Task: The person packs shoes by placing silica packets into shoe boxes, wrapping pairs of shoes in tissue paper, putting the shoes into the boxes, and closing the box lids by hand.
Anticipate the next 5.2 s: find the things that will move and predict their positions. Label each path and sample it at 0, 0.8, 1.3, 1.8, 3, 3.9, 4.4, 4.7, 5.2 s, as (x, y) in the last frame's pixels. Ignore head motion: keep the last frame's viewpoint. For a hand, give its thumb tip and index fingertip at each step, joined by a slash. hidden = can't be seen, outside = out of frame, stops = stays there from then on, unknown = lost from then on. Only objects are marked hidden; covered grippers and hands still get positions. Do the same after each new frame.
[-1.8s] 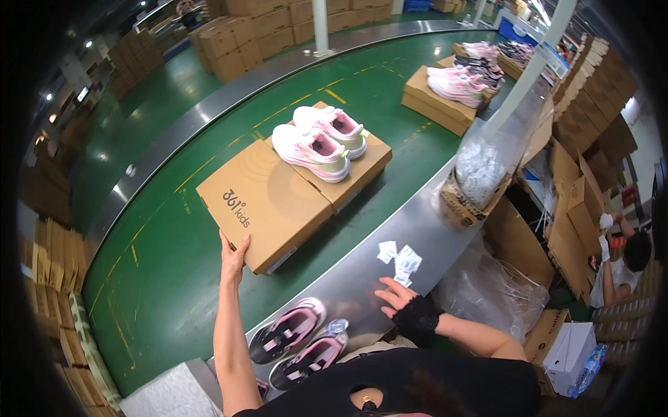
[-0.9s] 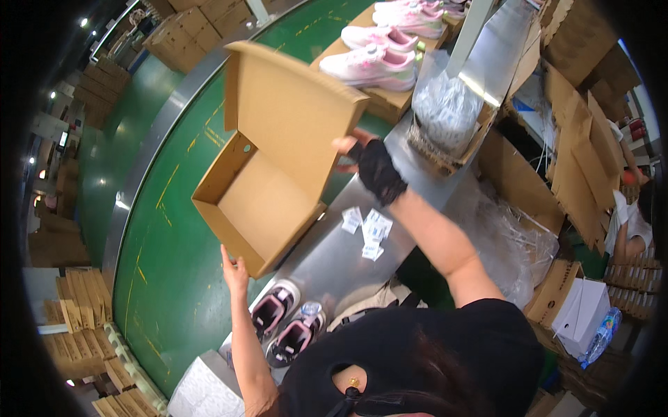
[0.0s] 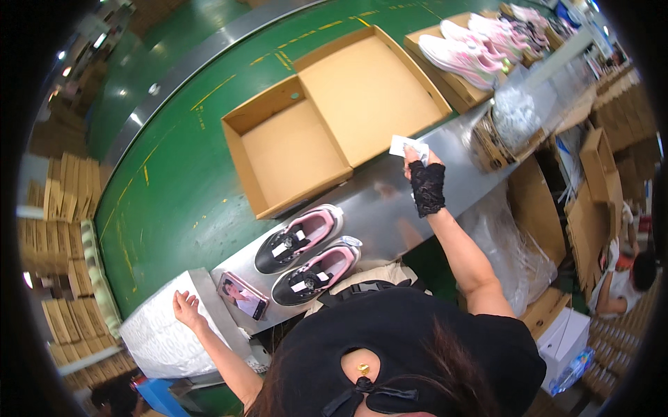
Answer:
brown 361 kids shoe box: (326, 125) (319, 125) (278, 160) stops
black and pink sneaker: (316, 273) (316, 273) (316, 273) (316, 273) (319, 275) (314, 100) hidden hidden hidden
patterned white tissue sheet: hidden hidden hidden (237, 123) (353, 107) (279, 140) (252, 139) (264, 159) (239, 174)
small white silica packet: (405, 147) (304, 171) (304, 171) hidden hidden hidden hidden hidden hidden
left hand: (177, 292)/(177, 289) (192, 315)/(181, 317) (130, 277)/(122, 270) (213, 124)/(227, 108) (237, 207)/(245, 204) (186, 210)/(182, 214) (213, 146)/(223, 136) (286, 193)/(272, 175) (303, 244)/(275, 212)
right hand: (407, 149)/(405, 156) (341, 195)/(350, 191) (366, 216)/(367, 191) (266, 156)/(262, 143) (363, 252)/(362, 241) (324, 119)/(330, 111) (282, 198)/(278, 187) (356, 165)/(356, 145) (333, 234)/(333, 226)

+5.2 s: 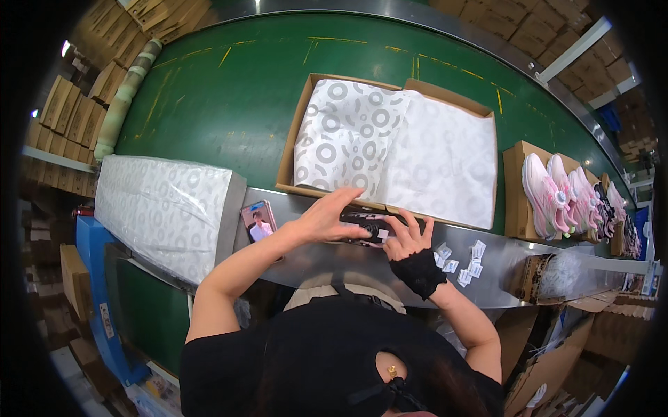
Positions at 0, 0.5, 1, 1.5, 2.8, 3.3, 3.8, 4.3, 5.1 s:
brown 361 kids shoe box: (388, 151) (388, 151) (388, 151) (429, 141) (440, 179) (437, 203) (448, 221) (446, 216) (423, 226)
black and pink sneaker: (365, 227) (365, 225) (361, 124) (398, 140) (398, 140) (400, 181) (421, 186) (370, 184) hidden
left hand: (364, 236)/(361, 191) (360, 249)/(357, 208) (350, 125)/(341, 120) (357, 136)/(365, 140) (315, 152)/(335, 154) (409, 182)/(405, 189) (404, 240)/(396, 203) (380, 196)/(385, 201) (362, 138)/(350, 137)
right hand: (389, 246)/(395, 241) (388, 239)/(385, 234) (400, 257)/(407, 243) (436, 198)/(445, 196) (444, 247)/(450, 235) (441, 267)/(446, 250) (450, 283)/(452, 264) (449, 285)/(452, 266) (461, 284)/(454, 275)

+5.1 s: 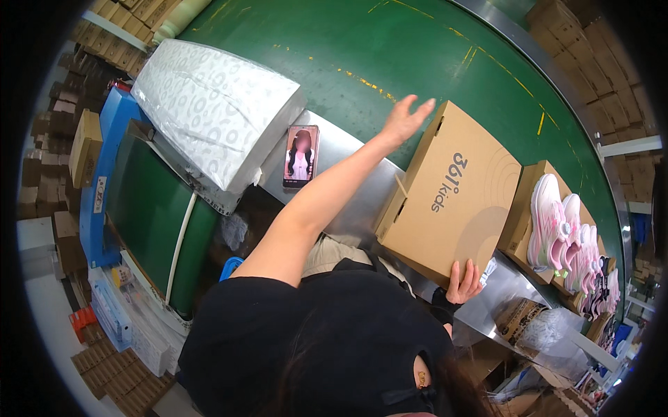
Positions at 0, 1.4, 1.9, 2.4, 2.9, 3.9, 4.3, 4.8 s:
brown 361 kids shoe box: (451, 196) (553, 224) (172, 139) (208, 308) (208, 308) hidden hidden hidden
brown 361 kids shoe box: (530, 224) (530, 224) (530, 224) (530, 224) (530, 224) (530, 224) (537, 213) (543, 196)
white and pink sneaker: (547, 224) (547, 224) (547, 224) (547, 224) (547, 224) (410, 237) (406, 249) (406, 249)
white and pink sneaker: (570, 232) (570, 232) (570, 232) (570, 232) (570, 232) (446, 216) (433, 221) (433, 221)
small white silica packet: hidden hidden hidden (461, 266) (450, 227) (460, 190) (474, 212) (516, 189)
left hand: (424, 100)/(411, 97) (400, 96)/(416, 111) (131, 191)/(148, 163) (332, 148)/(342, 137) (450, 229)/(449, 231) (452, 187)/(454, 177) (464, 211)/(459, 208) (508, 191)/(517, 177)
right hand: (458, 274)/(456, 262) (530, 219)/(564, 205) (447, 264)/(455, 251) (460, 273)/(463, 270) (523, 250)/(542, 239) (434, 270)/(452, 254) (507, 251)/(525, 224) (537, 248)/(553, 243)

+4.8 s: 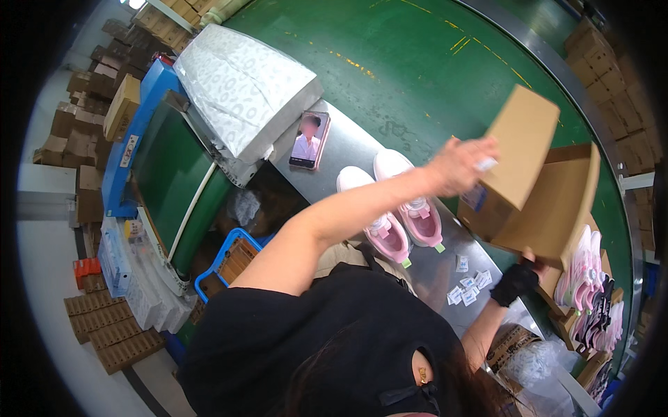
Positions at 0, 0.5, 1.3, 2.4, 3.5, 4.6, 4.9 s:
brown 361 kids shoe box: (527, 182) (485, 163) (478, 153) (462, 127) stops
white and pink sneaker: (376, 221) (376, 221) (376, 221) (376, 221) (376, 221) (436, 122) hidden
patterned white tissue sheet: hidden hidden (244, 90) (479, 130) (476, 133) (483, 126) (480, 136)
small white silica packet: (485, 164) (435, 161) (435, 161) (435, 161) (435, 161) hidden hidden
left hand: (482, 171)/(494, 158) (429, 159)/(429, 139) (239, 89)/(239, 92) (436, 142)/(452, 119) (350, 40)/(358, 44) (391, 80)/(393, 68) (417, 82)/(429, 95)
right hand: (526, 249)/(545, 248) (504, 268)/(486, 260) (422, 176)/(421, 164) (580, 267)/(578, 266) (540, 303)/(541, 293) (434, 131)/(435, 136) (438, 159)/(454, 143)

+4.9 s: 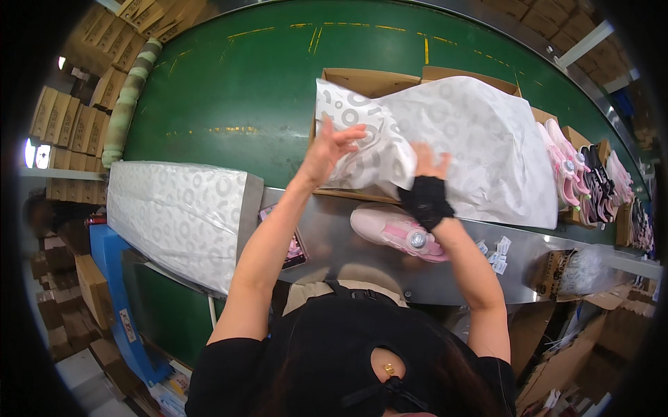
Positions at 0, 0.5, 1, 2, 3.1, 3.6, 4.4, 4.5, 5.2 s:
brown 361 kids shoe box: (417, 136) (417, 136) (417, 136) (417, 136) (377, 125) (232, 192) (188, 379) (188, 379) hidden
white and pink sneaker: (400, 232) (400, 232) (406, 233) (387, 133) hidden hidden hidden hidden hidden
white and pink sneaker: (555, 167) (555, 167) (555, 167) (555, 167) (555, 167) (555, 167) (532, 199) (524, 223) (403, 283)
white and pink sneaker: (568, 158) (568, 158) (568, 158) (568, 158) (568, 158) (568, 158) (557, 189) (559, 212) (423, 250)
patterned white tissue sheet: (433, 141) (417, 144) (378, 134) (378, 134) hidden hidden hidden hidden hidden
left hand: (345, 127)/(360, 126) (374, 169)/(379, 142) (393, 250)/(395, 217) (387, 135)/(385, 140) (332, 137)/(340, 147) (179, 251)/(192, 230) (267, 254)/(266, 242) (311, 242)/(307, 226) (446, 236)/(434, 224)
right hand: (402, 178)/(407, 155) (458, 221)/(467, 207) (465, 242)/(457, 234) (425, 241)/(435, 223) (421, 184)/(406, 157) (524, 190)/(537, 171) (540, 203)/(555, 188) (534, 227)/(550, 210) (449, 284)/(452, 268)

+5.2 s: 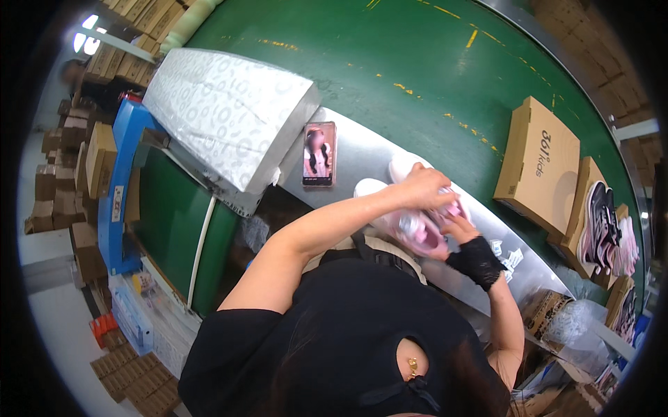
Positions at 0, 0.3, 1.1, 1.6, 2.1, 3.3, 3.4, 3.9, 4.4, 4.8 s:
brown 361 kids shoe box: (540, 167) (541, 165) (525, 156) (531, 157) (502, 149) (494, 170) stops
white and pink sneaker: (402, 221) (402, 226) (402, 226) (402, 226) (402, 226) (402, 226) (402, 226) (402, 226) (395, 213) (545, 134)
patterned white tissue sheet: hidden hidden hidden hidden (211, 94) (453, 82) (461, 95) (492, 132) (517, 141) (486, 114)
small white silica packet: hidden hidden (482, 241) (475, 179) (455, 106) hidden hidden hidden hidden hidden
left hand: (455, 195)/(446, 184) (457, 212)/(445, 200) (439, 172)/(428, 161) (303, 90)/(297, 82) (250, 132)/(240, 117) (485, 122)/(504, 69) (444, 126)/(467, 83) (355, 56)/(324, 53) (420, 102)/(416, 100) (377, 78)/(369, 77)
right hand: (444, 244)/(452, 228) (516, 208)/(531, 179) (475, 242)/(485, 238) (486, 192)/(502, 181) (407, 170)/(411, 156) (596, 165)/(593, 167) (608, 206)/(605, 210) (572, 282)/(571, 280) (413, 253)/(420, 237) (549, 138)/(544, 134)

